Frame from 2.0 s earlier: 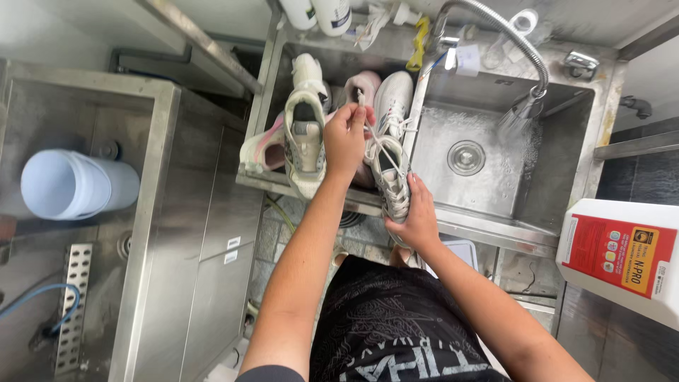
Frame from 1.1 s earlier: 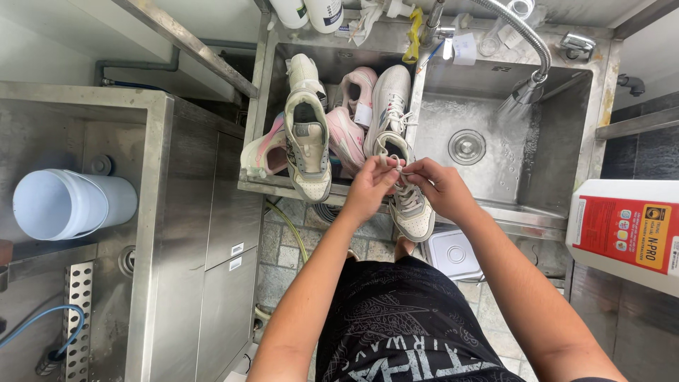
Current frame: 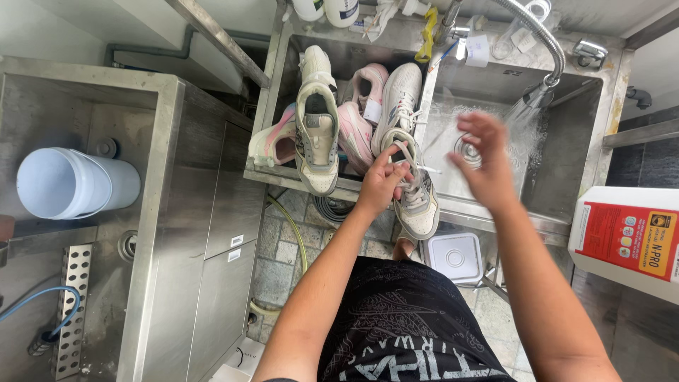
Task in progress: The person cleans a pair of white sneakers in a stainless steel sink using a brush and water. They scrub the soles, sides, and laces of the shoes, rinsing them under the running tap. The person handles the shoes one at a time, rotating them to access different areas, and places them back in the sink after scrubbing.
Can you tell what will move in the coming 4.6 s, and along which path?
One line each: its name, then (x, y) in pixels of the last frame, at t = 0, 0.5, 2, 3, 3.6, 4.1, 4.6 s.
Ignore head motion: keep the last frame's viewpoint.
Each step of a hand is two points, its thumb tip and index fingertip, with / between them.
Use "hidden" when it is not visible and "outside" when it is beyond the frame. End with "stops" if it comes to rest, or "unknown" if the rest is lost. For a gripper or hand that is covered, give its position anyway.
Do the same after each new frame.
grey and white patterned sneaker with laces and tag: (411, 187) (412, 182) (397, 192) (377, 197) (373, 196) (375, 197) (376, 191)
left hand: (407, 167)/(406, 146) (377, 167)/(360, 128) (380, 187)/(383, 174) (377, 188)/(372, 168) (366, 172)/(371, 164) (371, 189)/(365, 159) (369, 185)/(371, 164)
right hand: (448, 154)/(472, 118) (439, 158)/(434, 149) (393, 182)/(396, 179) (388, 172)/(386, 171) (368, 182)/(369, 168) (368, 183)/(371, 176) (420, 152)/(418, 155)

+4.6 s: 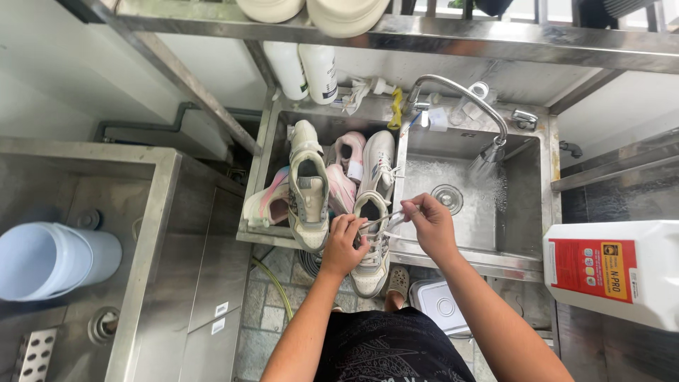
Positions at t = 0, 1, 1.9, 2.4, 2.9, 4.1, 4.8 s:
grey and white patterned sneaker with laces and tag: (371, 244) (368, 243) (366, 245) (368, 241) (368, 232) (400, 223) (420, 216)
left hand: (363, 239)/(364, 219) (367, 234)/(363, 229) (360, 243)/(352, 239) (370, 243)/(355, 242) (370, 224)/(352, 238) (376, 229)/(377, 228) (318, 208)/(326, 219)
right hand: (407, 206)/(405, 208) (427, 197)/(422, 205) (403, 209)/(407, 208) (421, 204)/(422, 196) (368, 255)/(386, 221) (411, 244)/(419, 193) (427, 227)/(424, 197)

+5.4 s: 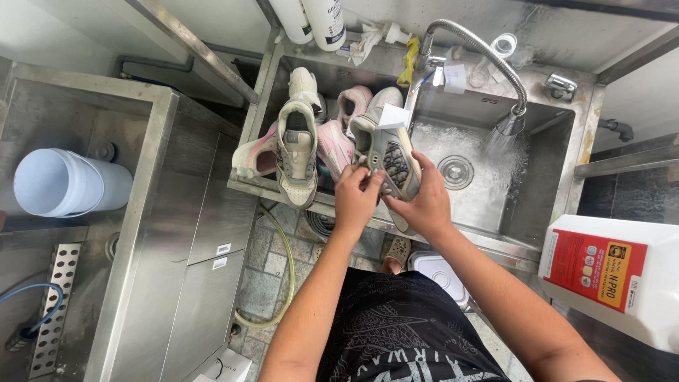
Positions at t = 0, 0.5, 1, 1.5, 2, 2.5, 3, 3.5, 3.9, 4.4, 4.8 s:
grey and white patterned sneaker with laces and tag: (390, 162) (387, 154) (378, 149) (389, 155) (406, 143) (408, 147) (400, 148) (419, 142) (393, 153) (374, 152) (364, 166)
left hand: (381, 173)/(376, 172) (364, 168)/(361, 162) (357, 164)/(366, 166) (357, 161)/(350, 158) (342, 191)/(340, 196) (340, 192)/(347, 205) (377, 149)/(367, 150) (309, 146)/(305, 152) (373, 165)/(367, 149) (354, 181)/(343, 178) (338, 186)/(329, 191)
right hand: (387, 196)/(416, 152) (378, 200)/(416, 151) (382, 193)/(407, 142) (415, 164)/(396, 166) (439, 146)/(407, 143) (440, 155)/(406, 150) (425, 164)/(401, 159) (453, 148)/(416, 143) (429, 162)/(401, 156) (387, 174)/(396, 148) (380, 174)/(374, 167)

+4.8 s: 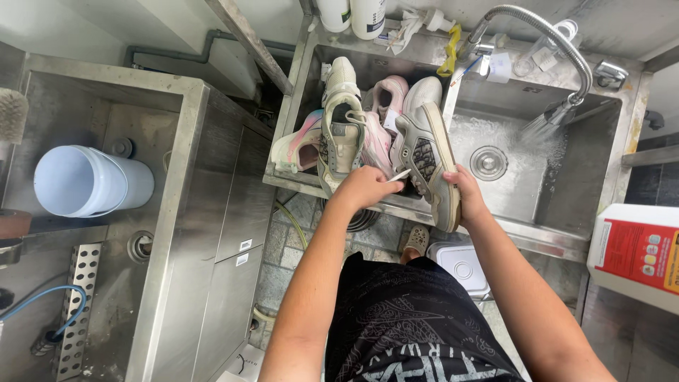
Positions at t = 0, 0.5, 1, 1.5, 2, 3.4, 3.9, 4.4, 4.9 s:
grey and white patterned sneaker with laces and tag: (428, 163) (443, 158) (431, 165) (463, 162) (443, 168) (426, 192) (427, 188) (428, 187) (436, 183)
left hand: (403, 185)/(390, 190) (386, 180)/(391, 183) (398, 176)/(391, 164) (367, 171)/(360, 164) (429, 175)/(422, 163) (428, 187)/(423, 178) (422, 186)/(418, 181) (439, 191)/(432, 182) (410, 182)/(410, 181)
right hand: (448, 173)/(432, 164) (459, 168)/(453, 156) (465, 172)/(433, 165) (502, 165)/(454, 151) (474, 174)/(440, 164) (440, 184)/(435, 179) (444, 183)/(437, 183) (439, 181)/(437, 176) (452, 166)/(446, 159)

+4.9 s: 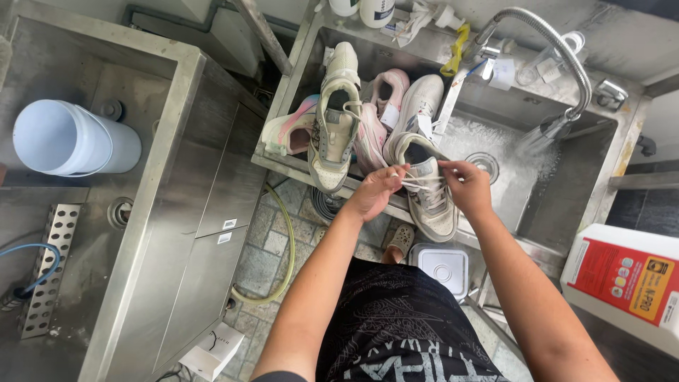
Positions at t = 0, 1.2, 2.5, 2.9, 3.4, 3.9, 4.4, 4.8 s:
grey and white patterned sneaker with laces and tag: (426, 187) (406, 186) (407, 186) (416, 191) (414, 190) (421, 189) (410, 185) (398, 193)
left hand: (400, 182)/(401, 181) (313, 166)/(325, 165) (397, 191)/(394, 181) (393, 193)/(397, 186) (393, 187)/(395, 182) (407, 196)/(408, 186) (396, 189)/(394, 178) (386, 193)/(383, 187)
right hand: (445, 172)/(441, 164) (425, 185)/(422, 178) (415, 195)/(419, 182) (435, 191)/(437, 187) (431, 186)/(435, 183) (429, 185)/(432, 176) (428, 183)/(426, 184) (407, 191)/(410, 190)

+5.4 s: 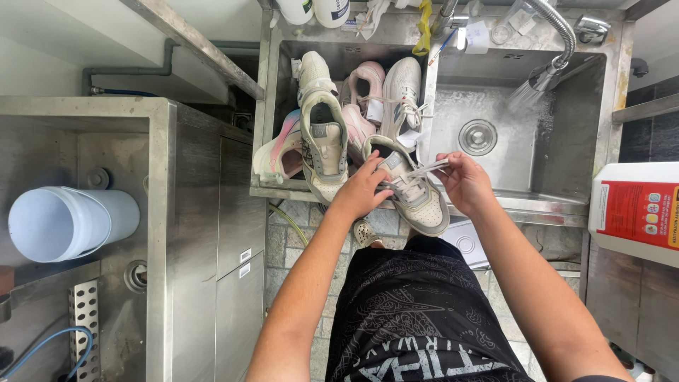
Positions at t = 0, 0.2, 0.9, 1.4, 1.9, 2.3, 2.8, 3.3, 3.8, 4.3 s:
grey and white patterned sneaker with laces and tag: (408, 185) (408, 183) (409, 182) (409, 185) (409, 180) (403, 183) (400, 174) (403, 172) (400, 172) (396, 169)
left hand: (392, 195)/(387, 181) (392, 192)/(389, 179) (390, 189)/(390, 176) (388, 192)/(389, 179) (397, 189)/(393, 181) (405, 184)/(397, 183) (378, 167)/(378, 152) (349, 163)/(351, 177) (277, 178)/(280, 189) (365, 163)/(361, 149)
right hand: (453, 157)/(451, 158) (430, 155)/(435, 148) (468, 146)/(476, 136) (436, 163)/(442, 159) (510, 126)/(510, 128) (407, 188)/(407, 159) (410, 186)/(428, 158) (411, 184)/(435, 156) (409, 185)/(430, 160) (403, 191)/(401, 180)

